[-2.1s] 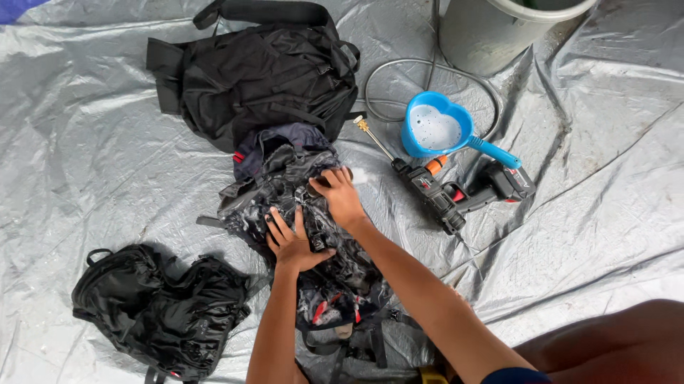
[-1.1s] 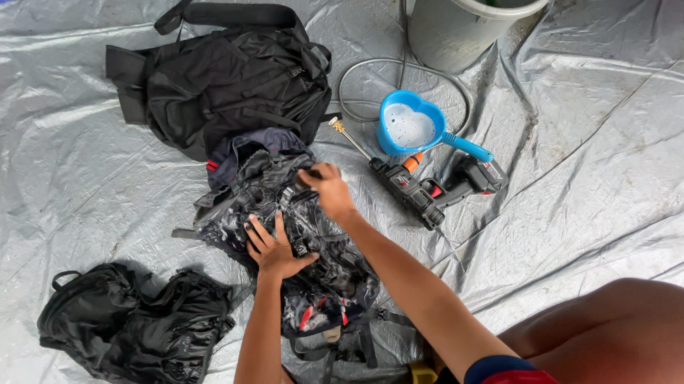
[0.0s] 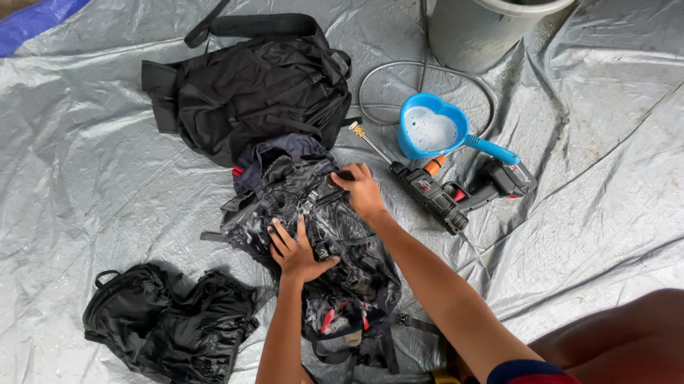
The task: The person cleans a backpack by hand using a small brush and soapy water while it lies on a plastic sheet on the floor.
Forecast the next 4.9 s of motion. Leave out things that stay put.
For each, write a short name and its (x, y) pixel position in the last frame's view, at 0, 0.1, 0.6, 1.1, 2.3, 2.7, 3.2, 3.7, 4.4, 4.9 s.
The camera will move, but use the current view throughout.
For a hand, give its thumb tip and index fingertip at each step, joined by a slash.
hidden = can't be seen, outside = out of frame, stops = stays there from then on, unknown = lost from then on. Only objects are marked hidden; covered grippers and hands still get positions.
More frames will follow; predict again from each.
small brown scrub brush: (342, 177) (331, 184) (331, 162) (317, 175) (341, 189) (345, 186) (338, 206) (320, 217) (352, 203) (345, 233)
right hand: (348, 185)/(325, 170) (331, 194)/(307, 187) (331, 166)/(312, 162) (309, 188)/(295, 187) (333, 200)/(326, 194) (341, 191)/(325, 182) (331, 217)/(317, 216) (322, 223)/(304, 224) (348, 210)/(334, 206) (345, 238)/(325, 237)

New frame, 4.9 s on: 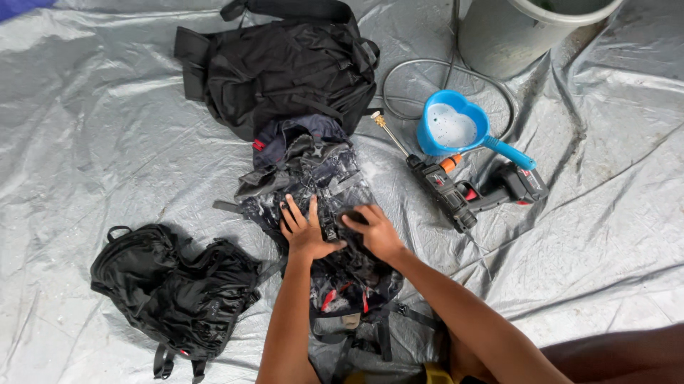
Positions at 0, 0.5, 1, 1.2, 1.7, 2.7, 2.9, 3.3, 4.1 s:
small brown scrub brush: (356, 219) (338, 189) (353, 189) (332, 182) (343, 172) (366, 153) (369, 125) (361, 141) (347, 169)
soapy black and navy backpack with red tabs: (325, 224) (332, 235) (344, 248) (342, 248) (341, 248) (341, 244) (336, 242) (340, 241) (342, 239)
left hand: (346, 249)/(313, 197) (377, 290)/(347, 224) (368, 267)/(361, 236) (317, 197)/(321, 190) (294, 188)/(288, 179) (286, 217)/(282, 190) (278, 171)/(266, 160) (338, 208)/(307, 174) (358, 221)/(322, 183)
right hand: (355, 224)/(336, 219) (334, 199)/(319, 188) (355, 207)/(342, 190) (339, 194)/(327, 177) (355, 180)/(330, 169) (365, 177)/(356, 165) (361, 144)/(364, 128) (351, 179)/(354, 156) (351, 187)/(345, 163)

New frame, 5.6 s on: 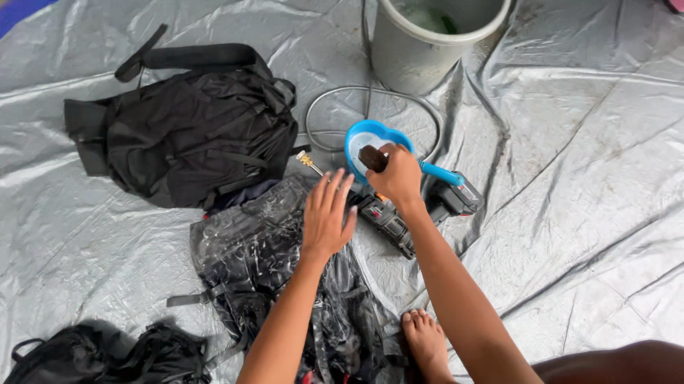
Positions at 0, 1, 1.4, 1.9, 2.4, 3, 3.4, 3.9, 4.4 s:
small brown scrub brush: (373, 159) (342, 142) (264, 231) (270, 239) (242, 253) (208, 261) (204, 257) (203, 254) (205, 226)
left hand: (355, 212)/(353, 182) (286, 255)/(267, 241) (285, 271)/(258, 249) (291, 274)/(262, 251) (287, 273)/(237, 266) (291, 275)/(246, 263) (289, 276)/(248, 265) (291, 277)/(244, 266) (289, 277)/(241, 264)
right hand: (372, 177)/(381, 158) (353, 168)/(353, 143) (274, 243)/(259, 226) (288, 246)/(269, 235) (254, 260)/(237, 249) (221, 246)/(183, 249) (215, 243)/(188, 239) (209, 244)/(199, 232) (214, 238)/(185, 221)

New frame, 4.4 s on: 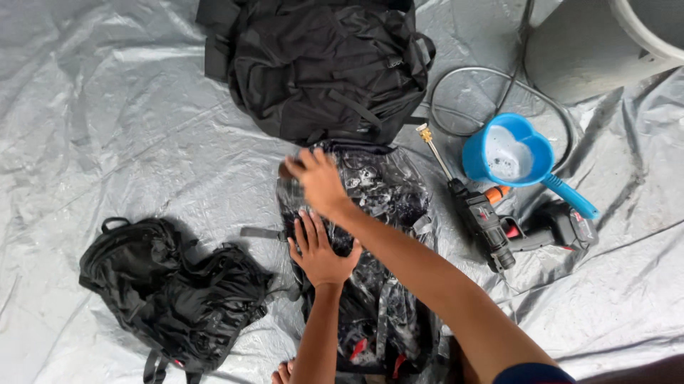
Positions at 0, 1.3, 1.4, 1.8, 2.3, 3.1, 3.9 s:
small brown scrub brush: (291, 170) (344, 185) (351, 156) (350, 195) (365, 188) (395, 153) (393, 170)
left hand: (356, 244)/(315, 218) (354, 240)/(340, 213) (354, 241)/(341, 213) (356, 239)/(341, 212) (355, 240)/(341, 212) (355, 241)/(341, 213) (407, 253)/(403, 210)
right hand: (294, 183)/(276, 159) (347, 199)/(330, 182) (353, 169)/(337, 152) (360, 211)/(340, 190) (373, 209)/(356, 180) (399, 175)/(378, 148) (397, 193)/(380, 167)

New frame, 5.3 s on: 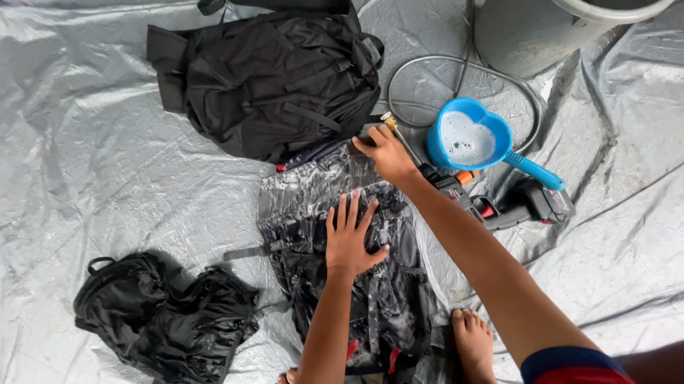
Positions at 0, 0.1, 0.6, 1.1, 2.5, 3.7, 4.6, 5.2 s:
small brown scrub brush: (366, 142) (361, 142) (352, 133) (361, 154) (352, 132) (358, 200) (334, 204) (257, 223)
soapy black and navy backpack with red tabs: (351, 259) (349, 260) (348, 263) (348, 259) (347, 258) (347, 267) (351, 278) (352, 278)
left hand: (388, 251)/(376, 206) (386, 251)/(376, 206) (388, 252)/(376, 206) (388, 252)/(377, 205) (388, 247)/(377, 203) (287, 245)/(290, 222) (321, 259)/(312, 247) (323, 272)/(301, 258)
right hand: (363, 160)/(346, 141) (364, 160)/(344, 138) (363, 153)/(338, 125) (371, 173)/(347, 149) (353, 149)/(349, 124) (373, 219)/(344, 200) (333, 220)/(319, 191) (256, 237)/(235, 231)

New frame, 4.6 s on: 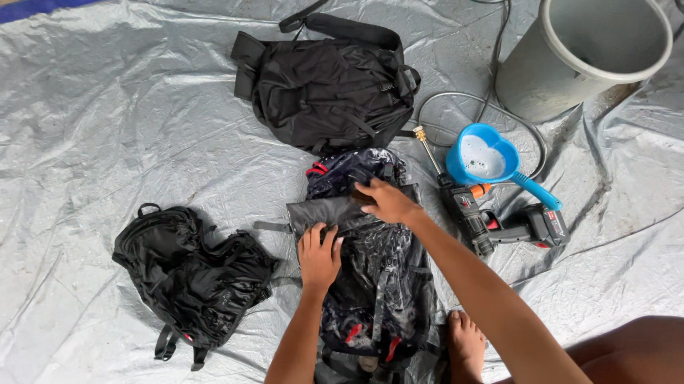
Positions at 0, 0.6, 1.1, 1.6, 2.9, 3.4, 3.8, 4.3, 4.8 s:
small brown scrub brush: (363, 197) (294, 201) (297, 205) (314, 198) (308, 232) (319, 223) (314, 200) (307, 196) (353, 179)
left hand: (344, 243)/(337, 232) (342, 256)/(325, 240) (340, 256)/(324, 242) (340, 254)/(324, 239) (340, 259)/(324, 250) (340, 256)/(323, 241) (341, 254)/(324, 236) stops
right hand: (360, 211)/(352, 184) (291, 213)/(275, 203) (297, 192)/(276, 197) (315, 198)/(296, 186) (316, 249)/(296, 241) (329, 233)/(306, 225) (313, 216)/(295, 205) (312, 201)/(290, 196) (349, 192)/(333, 177)

